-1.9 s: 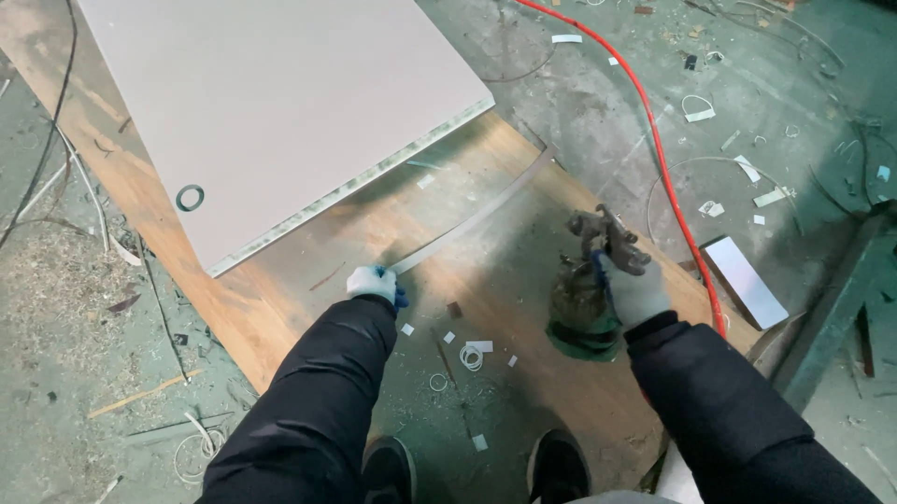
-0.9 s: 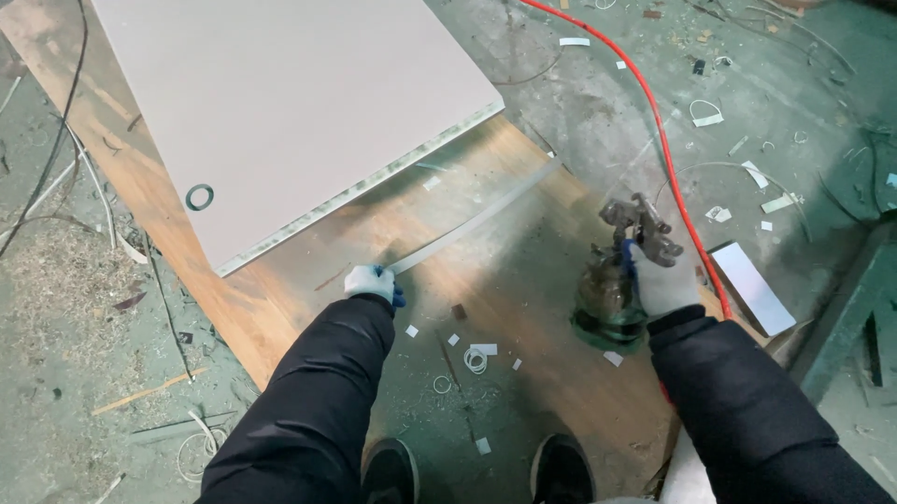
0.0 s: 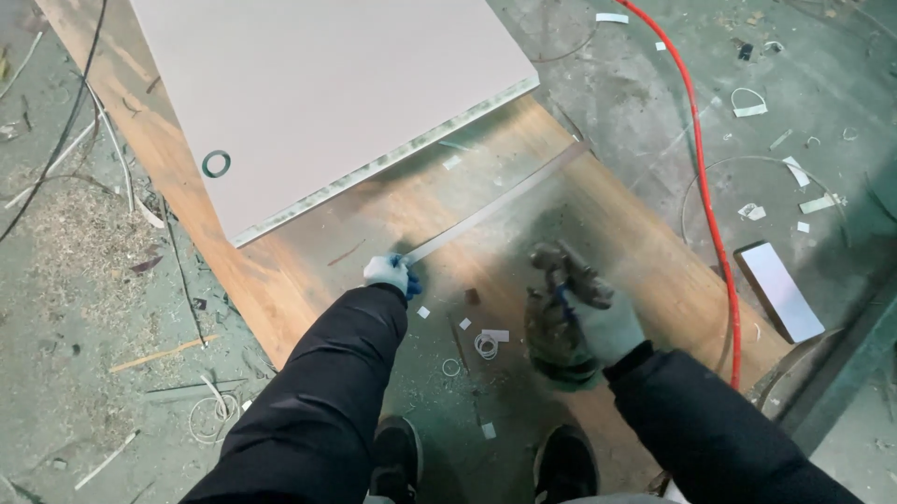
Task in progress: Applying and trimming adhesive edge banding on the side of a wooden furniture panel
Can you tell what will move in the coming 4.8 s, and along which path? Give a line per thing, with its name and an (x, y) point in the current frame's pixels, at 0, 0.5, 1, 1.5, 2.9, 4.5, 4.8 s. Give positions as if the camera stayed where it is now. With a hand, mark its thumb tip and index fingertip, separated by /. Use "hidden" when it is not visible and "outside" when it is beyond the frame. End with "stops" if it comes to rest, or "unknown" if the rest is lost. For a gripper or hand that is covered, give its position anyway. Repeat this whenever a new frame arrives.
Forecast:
beige edge banding strip: (493, 207) (475, 220) (469, 213) (470, 215) (480, 293) (421, 107) (426, 139)
glue spray gun with canister: (565, 316) (561, 321) (674, 279) (661, 284) (644, 292) stops
left hand: (404, 262)/(409, 265) (400, 264)/(403, 266) (386, 249)/(398, 262) (381, 251)/(391, 264) (295, 325)/(297, 347) (50, 204)/(28, 194) (162, 222)/(154, 220)
right hand: (564, 279)/(571, 280) (544, 309)/(552, 301) (701, 265)/(720, 263) (657, 302)/(689, 281) (641, 251)/(665, 173) outside outside

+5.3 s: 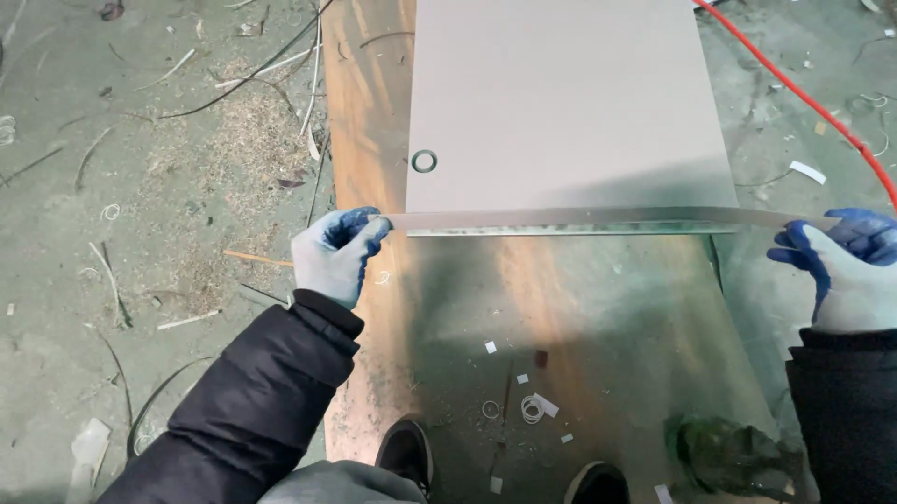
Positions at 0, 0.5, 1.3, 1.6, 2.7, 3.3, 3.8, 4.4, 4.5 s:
left hand: (383, 222)/(376, 219) (400, 222)/(395, 216) (400, 224)/(398, 218) (402, 225)/(400, 219) (403, 226)/(400, 217) (403, 226)/(400, 218) (404, 224)/(400, 203) (408, 223)/(425, 208) (408, 224)/(428, 211)
right hand: (796, 220)/(814, 219) (828, 227)/(857, 222) (821, 226)/(846, 221) (819, 229)/(845, 224) (810, 229)/(827, 227) (809, 230)/(826, 230) (809, 231)/(817, 233) (812, 226)/(826, 227) (812, 226)/(828, 226)

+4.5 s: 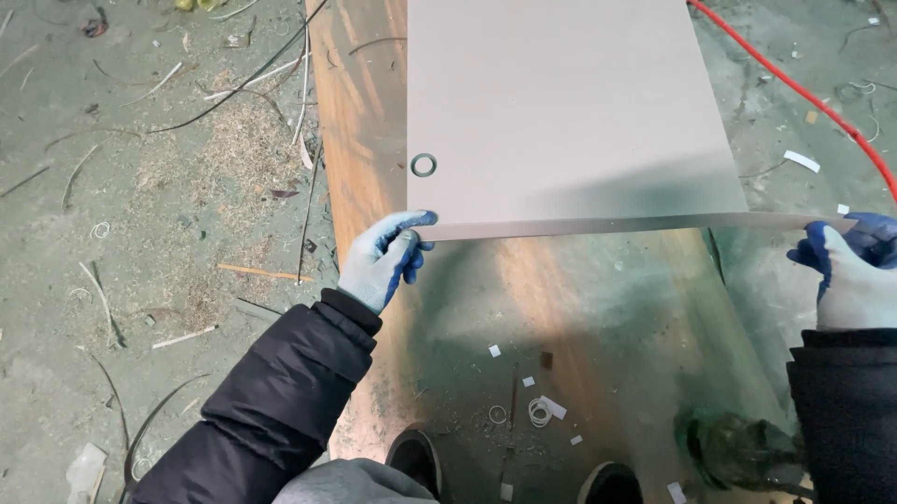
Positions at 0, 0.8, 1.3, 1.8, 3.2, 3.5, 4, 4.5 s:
left hand: (410, 232)/(430, 218) (435, 236)/(430, 219) (435, 234)/(430, 221) (424, 239)/(426, 227) (431, 251)/(390, 195) (447, 248)/(430, 215) (447, 242)/(434, 216) (472, 236)/(446, 206)
right hand: (817, 219)/(834, 218) (829, 228)/(850, 226) (829, 225)/(850, 224) (829, 226)/(850, 223) (839, 231)/(860, 232) stops

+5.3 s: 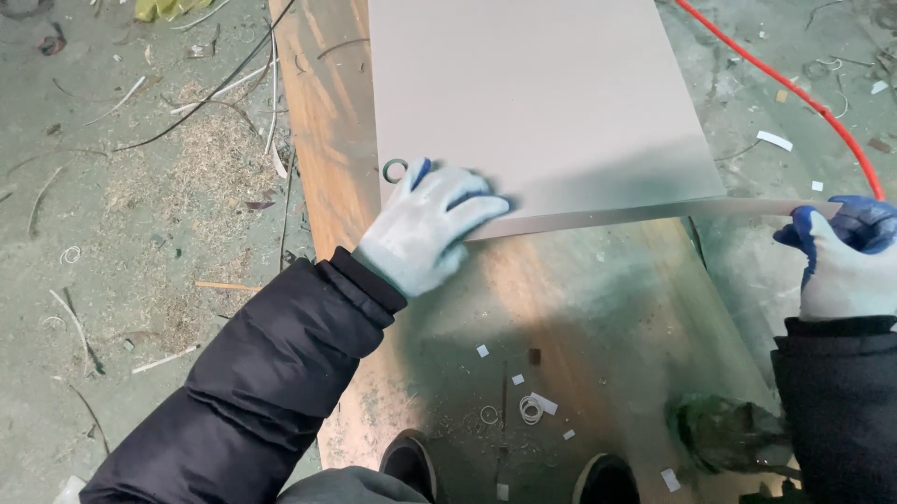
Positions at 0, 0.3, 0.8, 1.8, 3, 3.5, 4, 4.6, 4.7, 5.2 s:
beige edge banding strip: (597, 217) (595, 217) (594, 216) (583, 216) (574, 218) (577, 216) (591, 217) (615, 208) (617, 210) (677, 206)
left hand: (465, 260)/(495, 201) (488, 223)/(481, 226) (484, 229)/(484, 226) (503, 227)/(510, 198) (535, 214)/(527, 216) (590, 225)/(575, 209) (585, 217)/(601, 171) (618, 221)/(627, 195) (619, 221)/(627, 194) (651, 236)/(713, 156)
right hand: (808, 207)/(830, 206) (802, 207)/(826, 205) (798, 208)/(821, 207) (783, 208)/(806, 205) (773, 207)/(791, 205) (771, 205)/(787, 202) (769, 201)/(785, 197) (746, 199)/(781, 191) (748, 198)/(783, 190) (754, 198)/(788, 192)

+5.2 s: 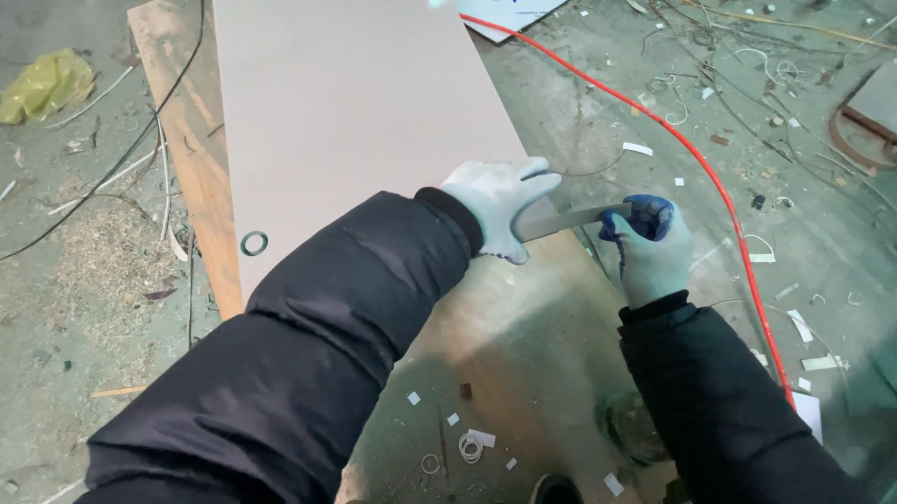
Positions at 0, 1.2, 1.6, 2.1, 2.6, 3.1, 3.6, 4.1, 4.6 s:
beige edge banding strip: (540, 228) (476, 250) (472, 252) (472, 252) (458, 256) (408, 270) stops
left hand: (521, 261)/(556, 181) (529, 248)/(546, 213) (529, 250)/(539, 214) (538, 246)/(541, 218) (531, 240)/(545, 204) (511, 246)/(509, 224) (524, 254)/(519, 237) (523, 250)/(519, 227) (504, 245)/(500, 235)
right hand: (600, 210)/(624, 200) (584, 208)/(611, 203) (583, 210)/(608, 206) (571, 208)/(593, 204) (620, 208)/(618, 208) (554, 234)/(525, 245) (537, 242)/(529, 254) (545, 229)/(528, 247) (548, 229)/(532, 250)

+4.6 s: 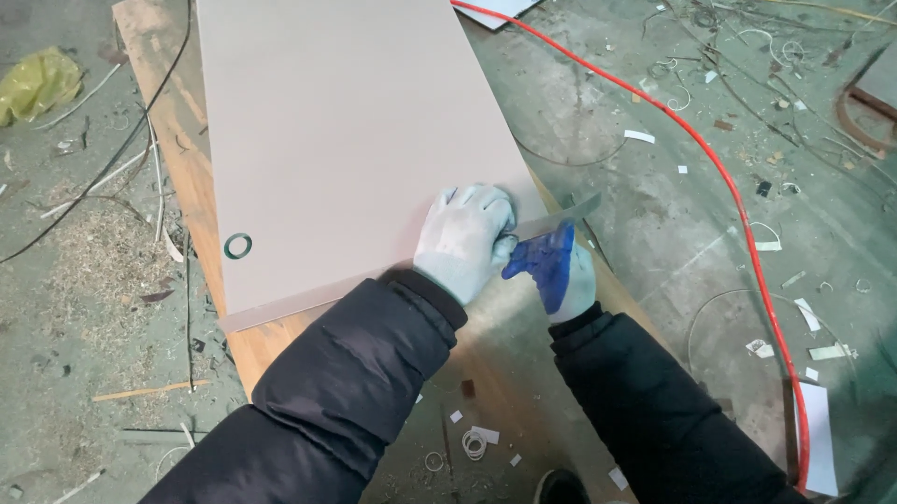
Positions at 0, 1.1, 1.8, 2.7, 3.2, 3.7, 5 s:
beige edge banding strip: (404, 266) (411, 262) (405, 265) (382, 274) (490, 238) (444, 255) (426, 262)
left hand: (505, 239)/(501, 228) (547, 212)/(532, 210) (543, 230)/(532, 211) (488, 247)/(472, 234) (481, 255)/(473, 230) (438, 261)/(419, 253) (385, 279)/(372, 274)
right hand: (550, 221)/(534, 242) (590, 205)/(554, 251) (584, 205)/(536, 230) (544, 230)/(494, 258) (529, 234)/(492, 253) (475, 250)/(448, 265) (463, 226)/(450, 256)

